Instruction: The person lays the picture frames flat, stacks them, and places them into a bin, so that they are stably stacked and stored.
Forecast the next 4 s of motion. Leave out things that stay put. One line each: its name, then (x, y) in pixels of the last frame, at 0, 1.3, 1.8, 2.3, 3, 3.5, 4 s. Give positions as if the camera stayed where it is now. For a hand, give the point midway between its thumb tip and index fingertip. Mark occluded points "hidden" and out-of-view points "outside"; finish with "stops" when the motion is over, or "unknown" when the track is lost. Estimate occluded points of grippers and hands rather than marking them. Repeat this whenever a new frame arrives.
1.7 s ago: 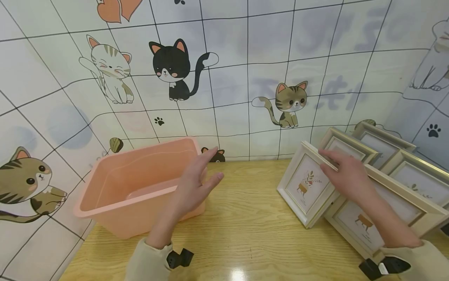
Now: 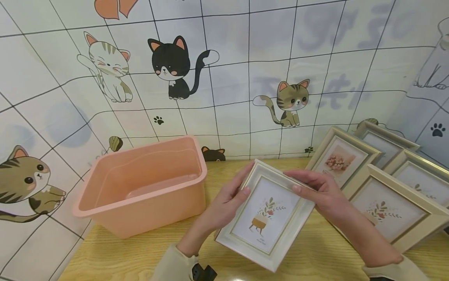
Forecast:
white picture frame with deer print: (267, 215) (275, 206) (267, 214) (264, 228) (264, 231) stops
left hand: (256, 175) (245, 196) (237, 195) (239, 202) (241, 206) stops
right hand: (292, 182) (309, 180) (301, 196) (299, 222) (300, 232) (301, 236) (301, 238)

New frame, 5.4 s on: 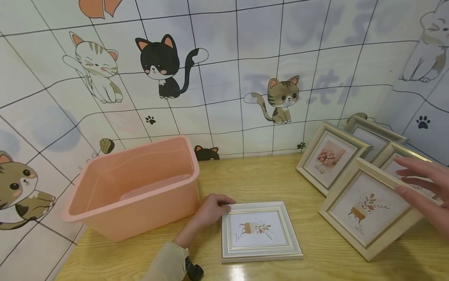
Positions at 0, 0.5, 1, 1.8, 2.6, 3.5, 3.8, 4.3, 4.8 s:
cream wooden picture frame with deer print: (371, 207) (371, 207) (369, 208) (344, 196) (290, 214) (280, 220) (281, 220) (285, 218) (286, 215)
left hand: (236, 207) (236, 207) (235, 206) (237, 201) (256, 179) (270, 184) (270, 186) (268, 189) (266, 192)
right hand: (399, 168) (389, 178) (389, 177) (382, 171) (326, 184) (313, 190) (315, 190) (321, 188) (322, 188)

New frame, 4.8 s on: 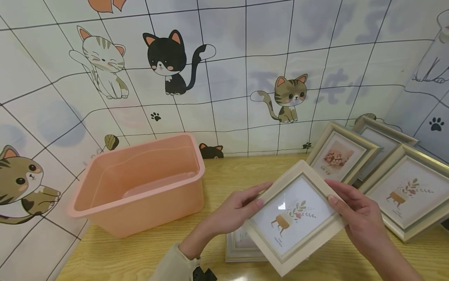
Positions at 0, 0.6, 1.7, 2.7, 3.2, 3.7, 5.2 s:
cream wooden picture frame with deer print: (293, 216) (292, 213) (273, 206) (269, 216) (270, 218) (265, 218) (265, 218)
left hand: (273, 192) (266, 193) (244, 190) (241, 200) stops
right hand: (331, 189) (327, 188) (307, 210) (302, 226) (302, 224) (335, 173) (351, 132)

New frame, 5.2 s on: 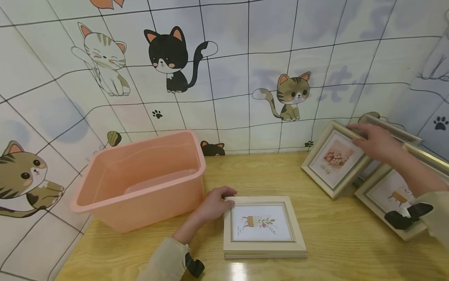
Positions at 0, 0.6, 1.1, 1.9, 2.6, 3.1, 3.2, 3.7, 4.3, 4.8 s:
gold picture frame with pink bouquet print: (337, 158) (334, 153) (314, 164) (285, 180) (281, 187) (284, 185) (285, 182) (289, 178) (282, 182) (275, 191)
left hand: (239, 198) (240, 186) (253, 172) (275, 161) (273, 160) (269, 164) (268, 165) (259, 170) (246, 173) (240, 177)
right hand: (354, 132) (364, 128) (349, 140) (315, 155) (312, 160) (315, 159) (318, 159) (326, 156) (317, 161) (310, 173)

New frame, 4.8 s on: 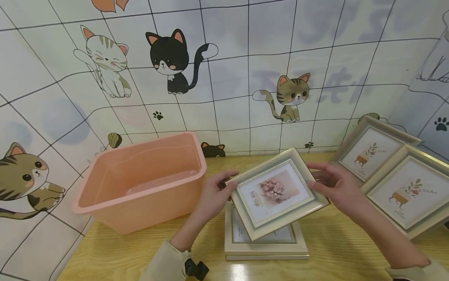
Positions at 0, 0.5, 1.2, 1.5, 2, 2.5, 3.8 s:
gold picture frame with pink bouquet print: (276, 192) (274, 197) (267, 206) (265, 211) (265, 215) (264, 217) (264, 218)
left hand: (241, 178) (241, 181) (237, 183) (236, 187) (238, 191) stops
right hand: (311, 174) (308, 179) (302, 197) (300, 206) (300, 213) (299, 216) (304, 216)

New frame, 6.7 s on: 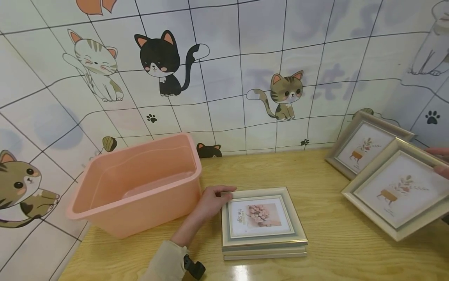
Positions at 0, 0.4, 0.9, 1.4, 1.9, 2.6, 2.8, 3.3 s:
gold picture frame with deer print: hidden (375, 184) (325, 191) (300, 212) (293, 218) (289, 218) (289, 217) (296, 205)
left hand: (237, 192) (242, 188) (253, 185) (278, 187) (284, 188) (281, 185) (279, 185) (275, 187)

